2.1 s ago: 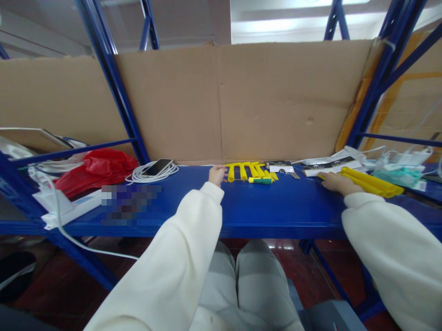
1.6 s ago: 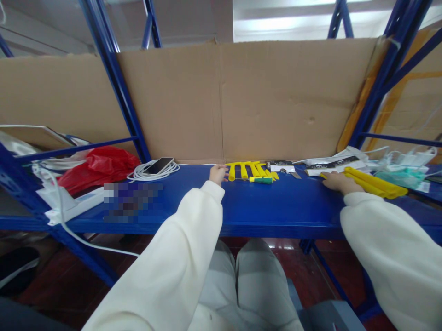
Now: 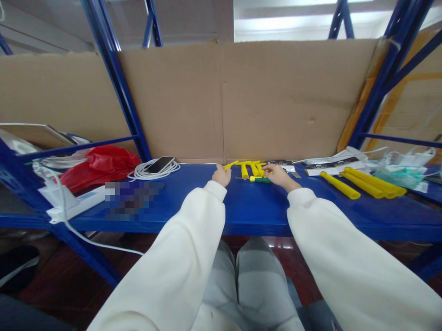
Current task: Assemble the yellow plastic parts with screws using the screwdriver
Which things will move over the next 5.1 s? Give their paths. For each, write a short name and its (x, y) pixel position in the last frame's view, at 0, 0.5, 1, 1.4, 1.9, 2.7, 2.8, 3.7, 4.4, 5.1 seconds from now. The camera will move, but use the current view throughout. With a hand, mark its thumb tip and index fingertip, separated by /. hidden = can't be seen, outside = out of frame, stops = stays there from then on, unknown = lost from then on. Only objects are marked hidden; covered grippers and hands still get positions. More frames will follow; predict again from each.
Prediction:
yellow T-shaped scraper handle: (229, 166) (250, 164) (249, 170) (243, 170) (244, 173) stops
metal scraper blade: hidden hidden hidden hidden hidden (303, 155) (294, 154) (255, 168) stops
left hand: (228, 169)/(225, 166) (242, 171)/(243, 162) (241, 181)/(245, 171) (237, 178)/(242, 169) (240, 179)/(244, 170) stops
right hand: (265, 172)/(259, 170) (275, 155)/(270, 155) (262, 163)/(262, 160) (252, 172)/(249, 164) (294, 174)/(300, 173) (303, 162)/(302, 162) (296, 160)/(295, 162) (259, 173)/(264, 174) stops

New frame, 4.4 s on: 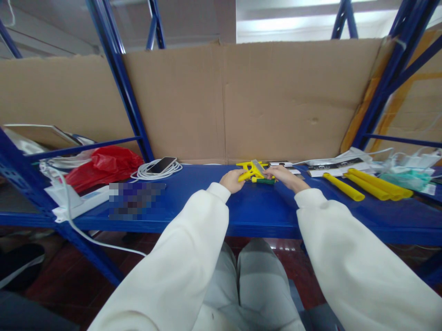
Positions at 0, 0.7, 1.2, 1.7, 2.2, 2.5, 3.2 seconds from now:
yellow T-shaped scraper handle: (247, 175) (247, 175) (245, 174) (239, 177) (239, 179) stops
metal scraper blade: (259, 167) (260, 168) (259, 171) (254, 173) (261, 179) (262, 178) (250, 173)
left hand: (243, 181)/(248, 172) (243, 181)/(248, 172) (240, 179)/(245, 170) (243, 178)/(254, 171) (246, 179)/(260, 174) (248, 180)/(263, 171) (241, 179)/(248, 170)
right hand: (263, 172)/(267, 177) (261, 173)/(265, 174) (255, 175)/(263, 176) (255, 174)/(258, 174) (256, 167)/(260, 171) (255, 166)/(261, 172) (274, 174)/(271, 178)

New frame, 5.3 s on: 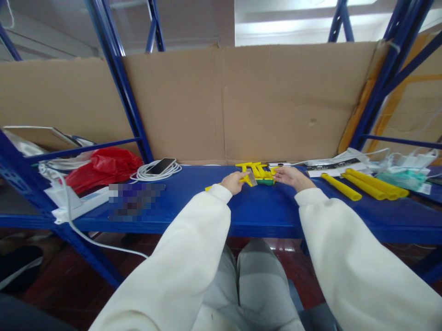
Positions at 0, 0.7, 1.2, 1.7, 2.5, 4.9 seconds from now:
yellow plastic clamp plate: (272, 172) (258, 174) (255, 176) (254, 178) (253, 178) (255, 180)
right hand: (273, 171)/(274, 166) (254, 172)/(263, 175) (252, 170)/(259, 175) (251, 171)/(259, 177) (252, 172)/(258, 175) (280, 167)/(280, 165)

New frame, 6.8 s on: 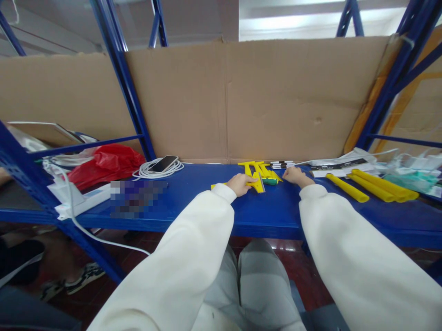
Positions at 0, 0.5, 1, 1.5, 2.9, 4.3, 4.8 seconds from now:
yellow T-shaped scraper handle: (241, 185) (242, 185) (243, 185) (242, 185) (241, 181) (245, 168) (241, 183)
yellow plastic clamp plate: (259, 183) (260, 185) (261, 186) (260, 186) (260, 177) (253, 161) (245, 161)
left hand: (250, 187)/(258, 182) (250, 187)/(258, 183) (250, 187)/(259, 183) (250, 186)/(258, 184) (250, 179)/(258, 177) (248, 167)/(251, 158) (250, 171)/(249, 168)
right hand: (284, 176)/(282, 176) (270, 171)/(269, 173) (257, 174)/(259, 176) (257, 175)/(259, 178) (260, 164)/(260, 161) (273, 159)/(272, 165) (295, 175)/(291, 173)

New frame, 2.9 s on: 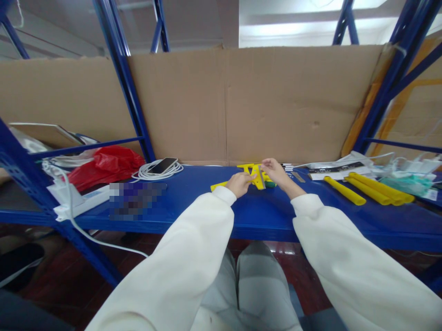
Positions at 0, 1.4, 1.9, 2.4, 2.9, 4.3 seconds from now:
yellow T-shaped scraper handle: (240, 183) (244, 170) (240, 185) (239, 189) (239, 189) (242, 190)
yellow plastic clamp plate: (258, 179) (252, 164) (244, 163) (245, 169) (245, 170) (249, 169)
left hand: (249, 181)/(257, 180) (246, 170)/(250, 161) (249, 173)/(248, 171) (249, 178)/(249, 176) (250, 178)/(250, 176) (254, 179)/(254, 176)
right hand: (258, 166)/(259, 163) (271, 162)/(271, 167) (294, 178)/(290, 176) (294, 179)/(293, 176) (282, 174)/(280, 174) (253, 172)/(258, 173)

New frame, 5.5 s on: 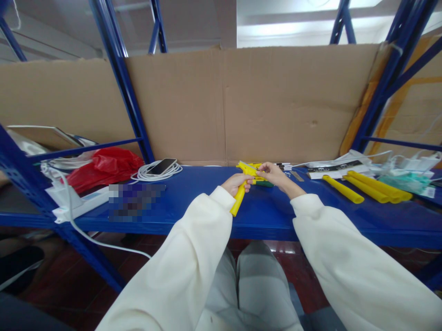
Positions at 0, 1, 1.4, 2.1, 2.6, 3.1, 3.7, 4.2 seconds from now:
yellow plastic clamp plate: (247, 169) (244, 166) (239, 167) (236, 169) stops
green and yellow screwdriver: (263, 183) (263, 183) (262, 182) (266, 168) (269, 160) (269, 161) (268, 161) (269, 166)
left hand: (253, 178)/(253, 175) (250, 174)/(250, 172) (245, 174)/(244, 171) (243, 175)/(242, 172) (243, 177)/(241, 173) (243, 175)/(241, 174) (249, 173)/(245, 172) (243, 178)/(243, 175)
right hand: (255, 172)/(260, 170) (253, 166)/(259, 167) (268, 185)/(270, 182) (265, 162)/(271, 161) (274, 152)/(277, 152) (273, 152)/(276, 152) (272, 152)/(276, 153) (269, 154)/(273, 163)

